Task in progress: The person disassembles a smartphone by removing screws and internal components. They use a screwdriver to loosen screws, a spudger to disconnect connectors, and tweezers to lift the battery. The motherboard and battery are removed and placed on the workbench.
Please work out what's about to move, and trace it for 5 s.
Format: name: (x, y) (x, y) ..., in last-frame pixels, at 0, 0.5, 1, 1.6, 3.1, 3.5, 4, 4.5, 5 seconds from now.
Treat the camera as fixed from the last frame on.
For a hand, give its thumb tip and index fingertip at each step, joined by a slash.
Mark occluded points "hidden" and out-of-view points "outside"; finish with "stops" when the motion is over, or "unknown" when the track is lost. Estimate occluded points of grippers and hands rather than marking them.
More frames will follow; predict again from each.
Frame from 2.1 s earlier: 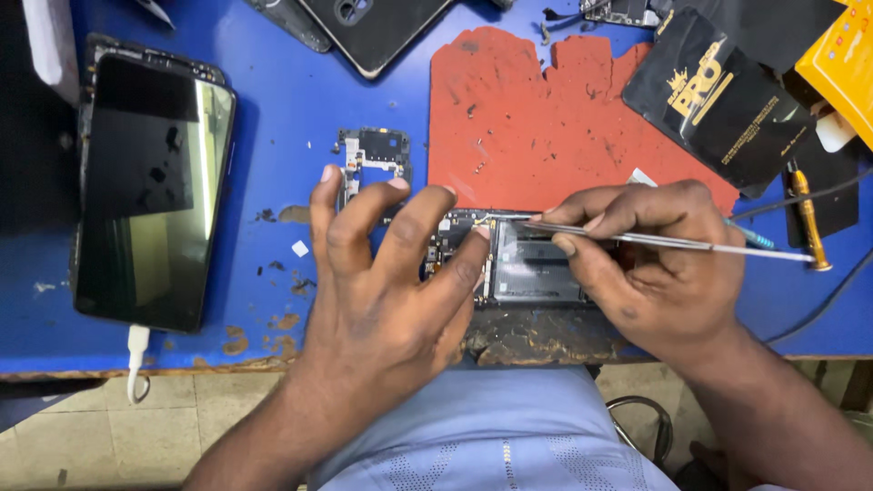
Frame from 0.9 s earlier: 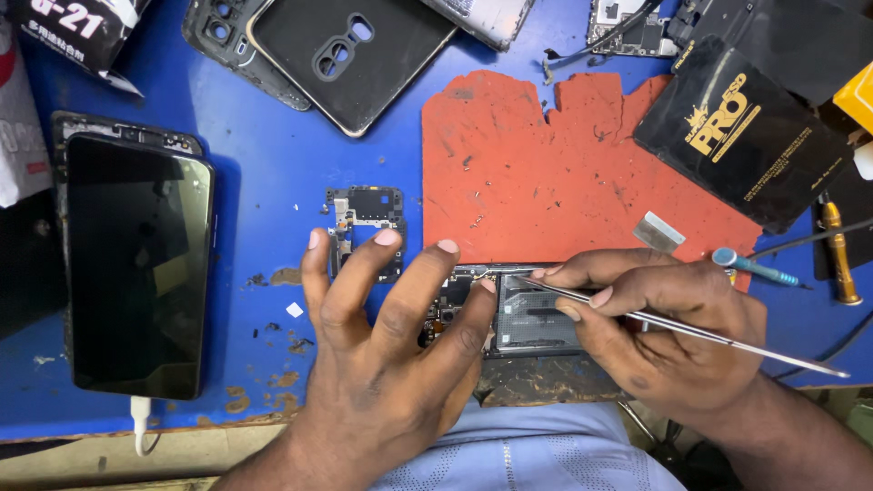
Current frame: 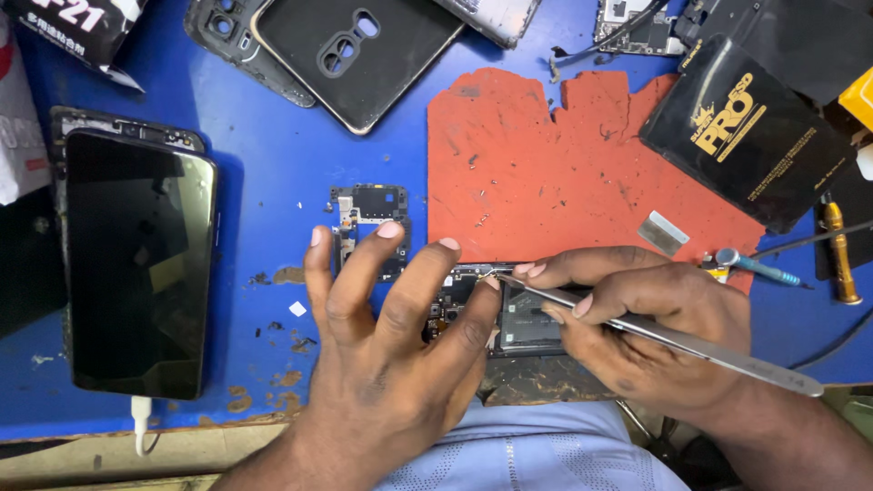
metal tweezers: (660, 334) (662, 327) (656, 328) (662, 328) (662, 335) (668, 330) (659, 336) (777, 313) (618, 359)
left hand: (475, 338)/(488, 299) (474, 342)/(484, 300) (469, 337)/(485, 295) (470, 335)/(484, 295) (480, 337)/(490, 302) (478, 337)/(489, 301) (477, 332)/(494, 291) (474, 324)/(488, 280) (488, 334)/(492, 289)
right hand: (559, 313)/(579, 310) (565, 309)/(597, 286) (560, 312)/(580, 293) (566, 310)/(588, 301) (562, 311)/(604, 293) (568, 308)/(605, 290) (560, 311)/(593, 291) (655, 286)/(660, 265) (563, 310)/(551, 285)

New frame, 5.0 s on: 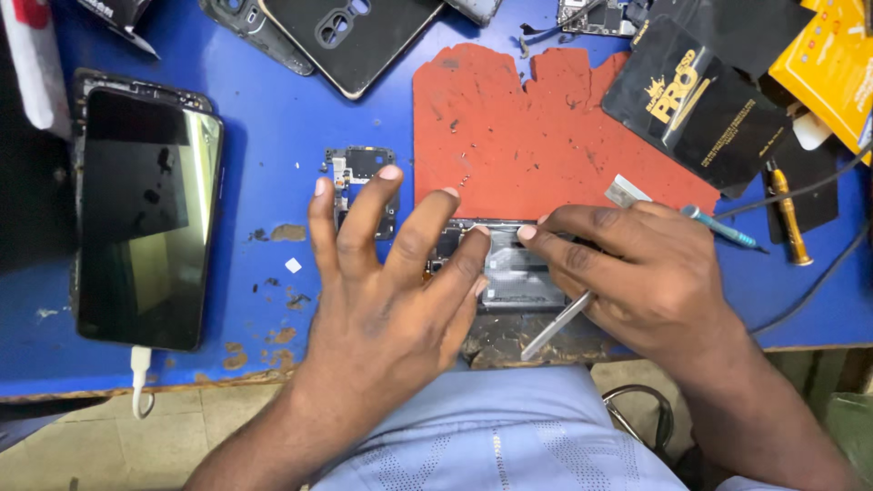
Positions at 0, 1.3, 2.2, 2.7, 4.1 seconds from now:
metal tweezers: (589, 296) (582, 298) (563, 296) (559, 263) (578, 266)
left hand: (473, 287)/(475, 241) (482, 289)/(490, 248) (475, 279)/(479, 228) (454, 292)/(475, 232) (469, 315)/(462, 229)
right hand: (539, 259)/(526, 232) (550, 256)/(532, 234) (548, 242)/(508, 232) (517, 225)/(519, 217) (537, 234)/(544, 230)

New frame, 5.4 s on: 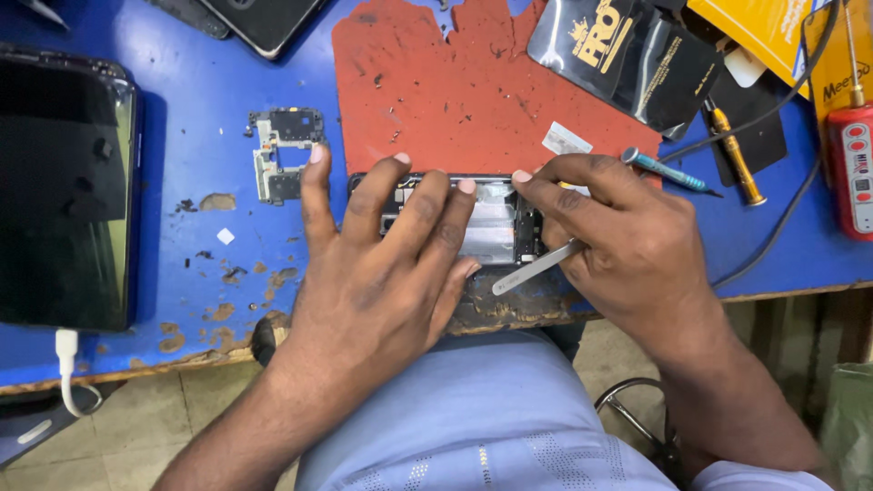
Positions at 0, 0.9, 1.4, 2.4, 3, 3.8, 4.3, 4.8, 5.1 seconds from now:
metal tweezers: (578, 244) (549, 245) (544, 239) (508, 243) (561, 238) (565, 244) (556, 240) (682, 236) (691, 265)
left hand: (468, 267)/(463, 188) (471, 268)/(465, 193) (472, 274)/(464, 197) (465, 276)/(453, 226) (471, 283)/(453, 219) (467, 278)/(445, 218) (469, 282)/(447, 227) (435, 245)/(435, 211) (405, 218)/(423, 194)
right hand: (547, 212)/(522, 176) (540, 221)/(505, 170) (524, 208)/(490, 171) (497, 222)/(451, 177) (543, 223)/(503, 178) (530, 243)/(507, 179) (527, 226)/(497, 181) (603, 183)/(607, 174) (636, 239)/(644, 221)

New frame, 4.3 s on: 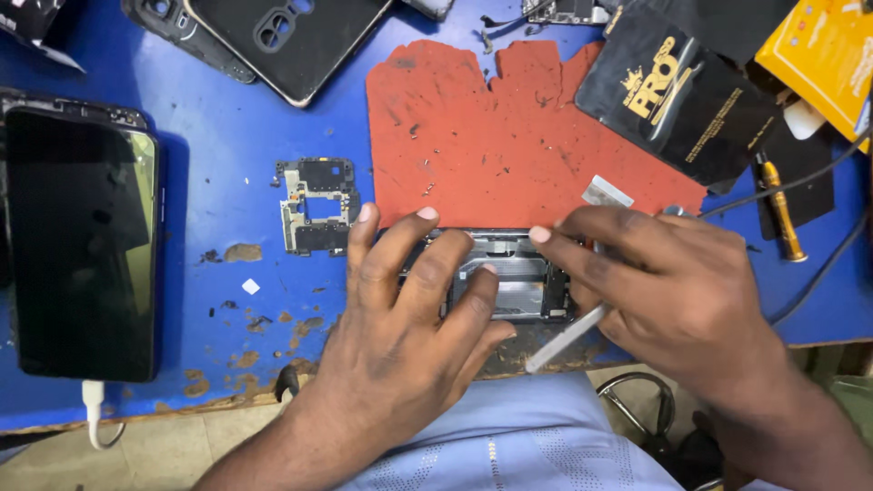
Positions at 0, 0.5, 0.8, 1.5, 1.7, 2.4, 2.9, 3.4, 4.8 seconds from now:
metal tweezers: (604, 310) (746, 322) (742, 337) (754, 295) (744, 283) (787, 326) (680, 306) (693, 306) (681, 261)
left hand: (504, 338)/(486, 282) (475, 306)/(479, 276) (447, 283)/(471, 264) (486, 335)/(501, 312) (496, 331)/(505, 322) (488, 334)/(502, 322) (494, 332)/(505, 319) (490, 288)/(497, 270) (467, 281)/(507, 242)
right hand: (571, 284)/(546, 240) (662, 251)/(665, 241) (683, 300)/(694, 283) (715, 282)/(732, 270) (716, 273)/(732, 260) (715, 316)/(764, 307) (647, 308)/(724, 305) (663, 303)/(749, 301) (677, 255)/(752, 265)

